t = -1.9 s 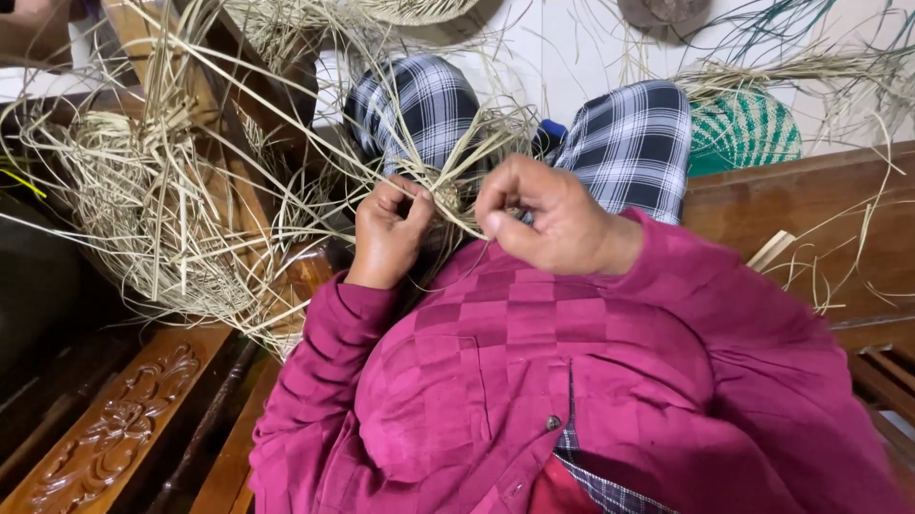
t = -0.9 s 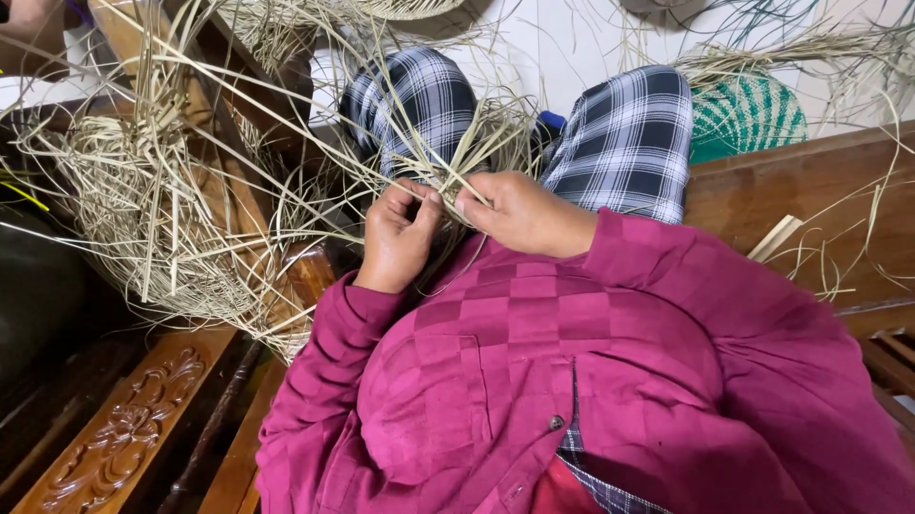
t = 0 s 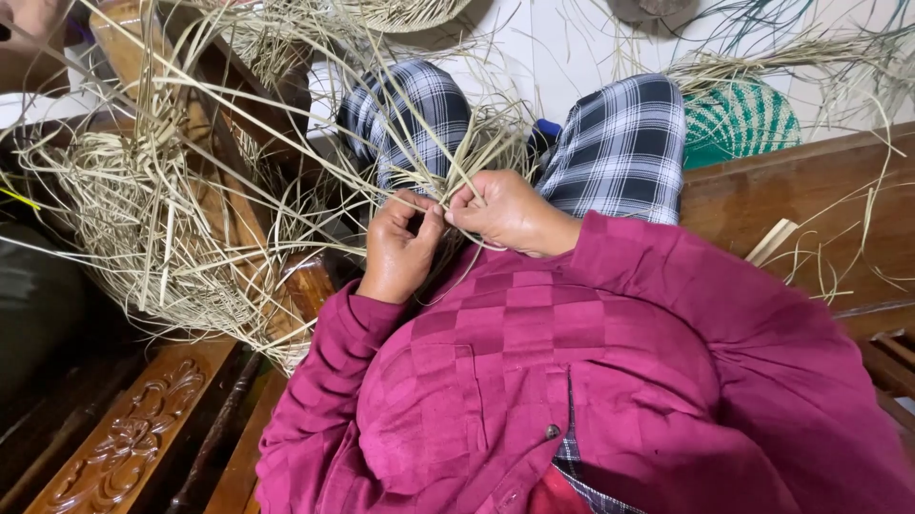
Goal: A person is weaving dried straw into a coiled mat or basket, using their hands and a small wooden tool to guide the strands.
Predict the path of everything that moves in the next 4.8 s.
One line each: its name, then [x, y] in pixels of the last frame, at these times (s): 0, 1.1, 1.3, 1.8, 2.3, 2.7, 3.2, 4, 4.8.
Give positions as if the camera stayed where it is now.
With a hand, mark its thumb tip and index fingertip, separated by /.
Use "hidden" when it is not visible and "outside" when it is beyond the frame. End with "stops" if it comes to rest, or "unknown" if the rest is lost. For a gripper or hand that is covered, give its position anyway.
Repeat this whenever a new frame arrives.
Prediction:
small woven straw piece with loose strands: [448, 200] [445, 200] [445, 204] [433, 198] [439, 205] [446, 198] [436, 194] [438, 203] [428, 201]
left hand: [439, 208]/[439, 212] [426, 201]/[420, 216] [426, 201]/[422, 210] [424, 199]/[419, 209] [426, 197]/[426, 204] [432, 194]/[429, 202] [420, 192]/[420, 200] [414, 199]/[416, 214] [418, 201]/[419, 211]
right hand: [448, 216]/[452, 210] [449, 177]/[439, 170] [453, 197]/[441, 177] [443, 204]/[459, 219] [537, 193]/[514, 188] [486, 197]/[447, 153] [443, 225]/[445, 210] [387, 151]/[362, 127] [416, 181]/[411, 178]

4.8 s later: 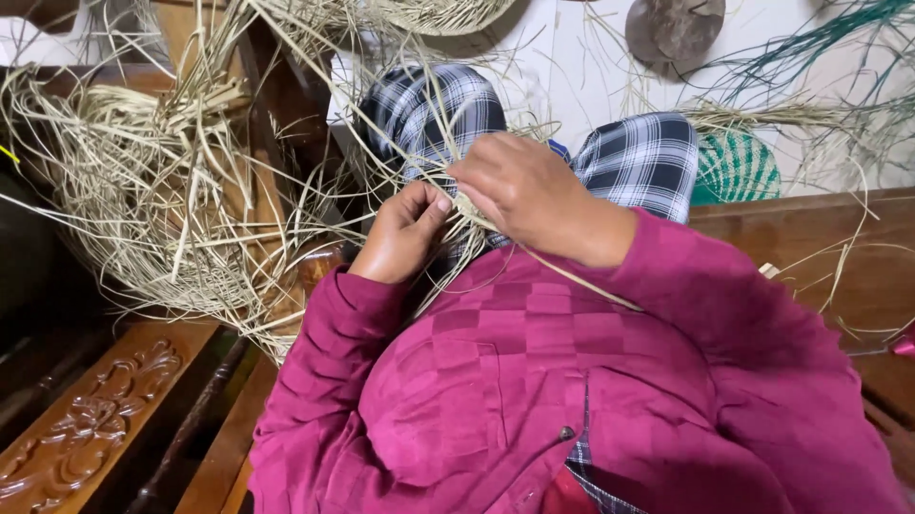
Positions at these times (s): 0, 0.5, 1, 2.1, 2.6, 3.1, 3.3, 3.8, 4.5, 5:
small woven straw piece with loose strands: [463, 204] [466, 207] [457, 203] [466, 211] [466, 200] [475, 209] [475, 208] [474, 207] [473, 206] [479, 218]
left hand: [448, 202]/[446, 213] [446, 197]/[440, 212] [448, 199]/[451, 203] [453, 199]/[453, 210] [454, 202]/[458, 207] [458, 202]/[458, 211] [460, 203]/[460, 211] [462, 202]/[461, 206] [461, 206]/[457, 212] [466, 208]/[459, 213]
right hand: [461, 182]/[455, 179] [392, 119]/[351, 111] [458, 194]/[462, 192] [445, 188]/[446, 184] [479, 231]/[485, 232] [496, 218]/[493, 219] [490, 224]/[499, 224] [485, 220]/[494, 226] [476, 215]/[480, 220] [470, 198]/[465, 202]

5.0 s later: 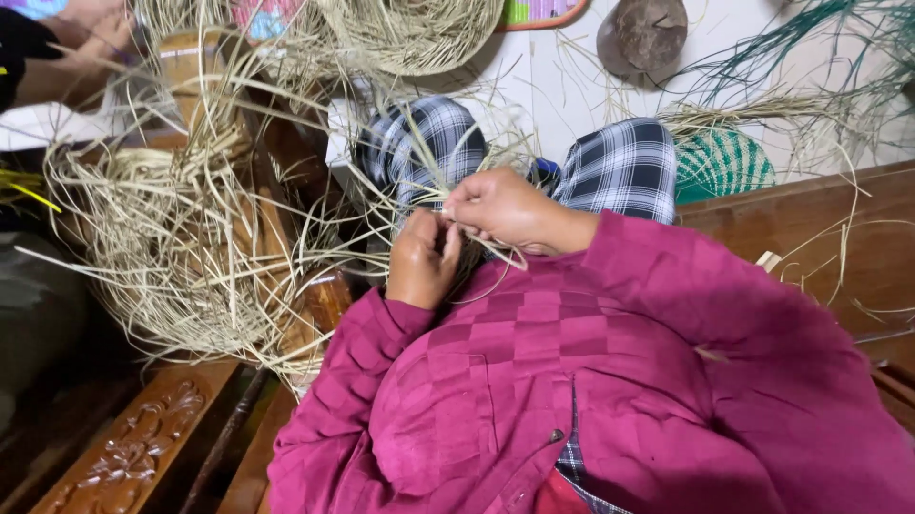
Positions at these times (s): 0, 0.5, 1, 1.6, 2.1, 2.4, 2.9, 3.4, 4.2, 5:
small woven straw piece with loose strands: [465, 231] [460, 217] [447, 219] [443, 213] stops
left hand: [453, 224]/[447, 229] [440, 220]/[436, 229] [435, 217]/[434, 226] [429, 194]/[413, 195] [334, 150]/[340, 158] [78, 113]/[99, 129] [429, 211]/[414, 208] [425, 204]/[423, 210] [412, 175]/[405, 177] [434, 218]/[415, 217]

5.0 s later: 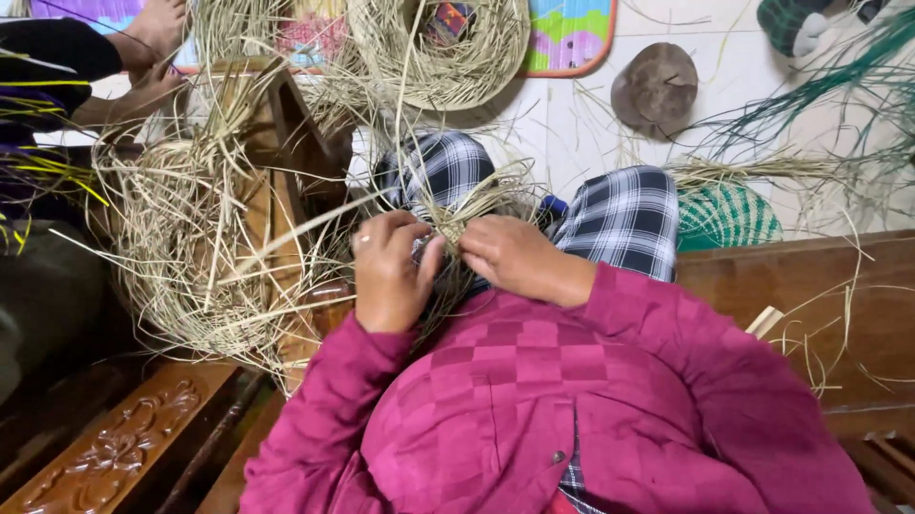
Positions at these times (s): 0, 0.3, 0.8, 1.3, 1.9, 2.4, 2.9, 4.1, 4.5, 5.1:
single dried straw strand: hidden hidden hidden hidden hidden hidden hidden [336, 170] [349, 150] [337, 175]
left hand: [438, 236]/[420, 233] [448, 219]/[435, 224] [430, 221]/[421, 220] [345, 353]/[361, 328] [183, 142]/[183, 141] [237, 71]/[215, 45] [274, 120]/[278, 116] [309, 184]/[315, 188] [327, 187]/[323, 188] [324, 187]/[323, 187]
right hand: [459, 255]/[461, 248] [471, 254]/[471, 246] [610, 230]/[605, 222] [654, 193]/[649, 184] [616, 207]/[612, 199] [588, 210]/[583, 202] [560, 209]/[552, 203] [318, 181]/[313, 175] [375, 99]/[374, 104] [366, 164]/[351, 158]

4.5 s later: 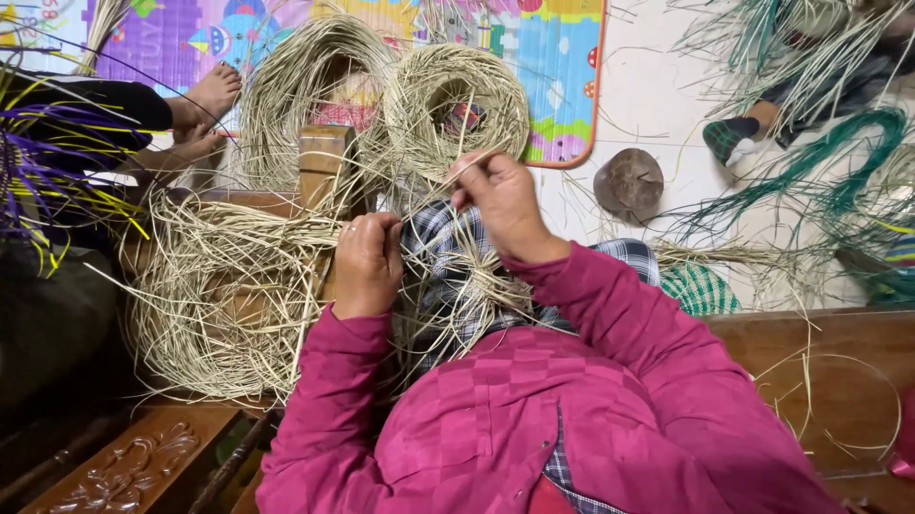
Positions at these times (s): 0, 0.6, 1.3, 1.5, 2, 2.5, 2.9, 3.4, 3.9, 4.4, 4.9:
single dried straw strand: [426, 197] [417, 215] [428, 232] [413, 233] [377, 233] [340, 233] [354, 234] [378, 232] [372, 229] [361, 226] [372, 229]
left hand: [398, 227]/[395, 227] [397, 226]/[397, 225] [249, 231]/[248, 215] [247, 249]/[250, 241] [318, 236]/[316, 227] [324, 238]/[320, 230] [322, 237]/[318, 230] [365, 241]/[358, 224] [353, 234]/[356, 228] [355, 233]/[355, 229] [365, 234]/[362, 237]
right hand: [458, 160]/[456, 163] [451, 205]/[436, 201] [478, 188]/[471, 174] [513, 163]/[507, 139] [469, 236]/[457, 232] [358, 242]/[355, 238] [380, 237]/[379, 232] [387, 235]/[384, 232] [384, 229]/[375, 221] [360, 230]/[356, 224] [370, 232]/[360, 225]

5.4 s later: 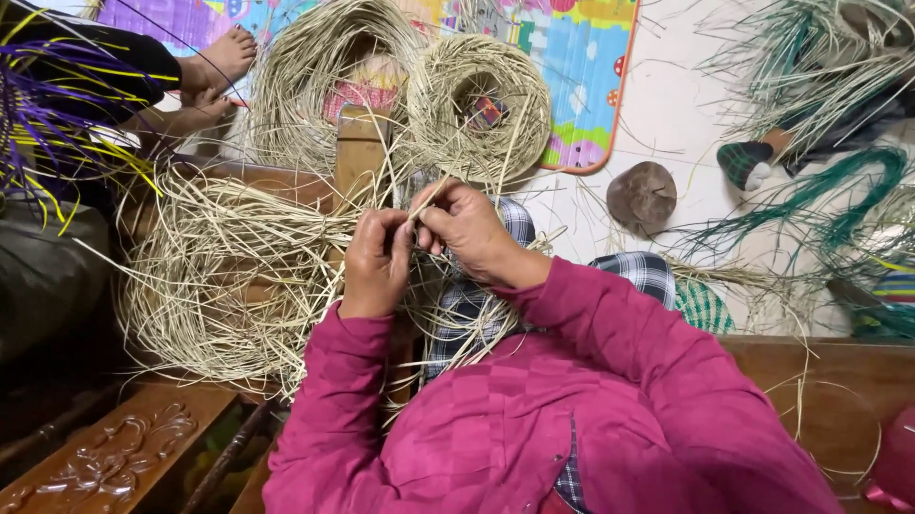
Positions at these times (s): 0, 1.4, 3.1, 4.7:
single dried straw strand: [416, 213] [441, 207] hidden [806, 224]
left hand: [405, 225]/[405, 223] [398, 232]/[398, 232] [423, 197]/[428, 196] [617, 210]/[617, 214]
right hand: [419, 215]/[411, 210] [510, 140]/[485, 148] outside [806, 240]/[822, 214]

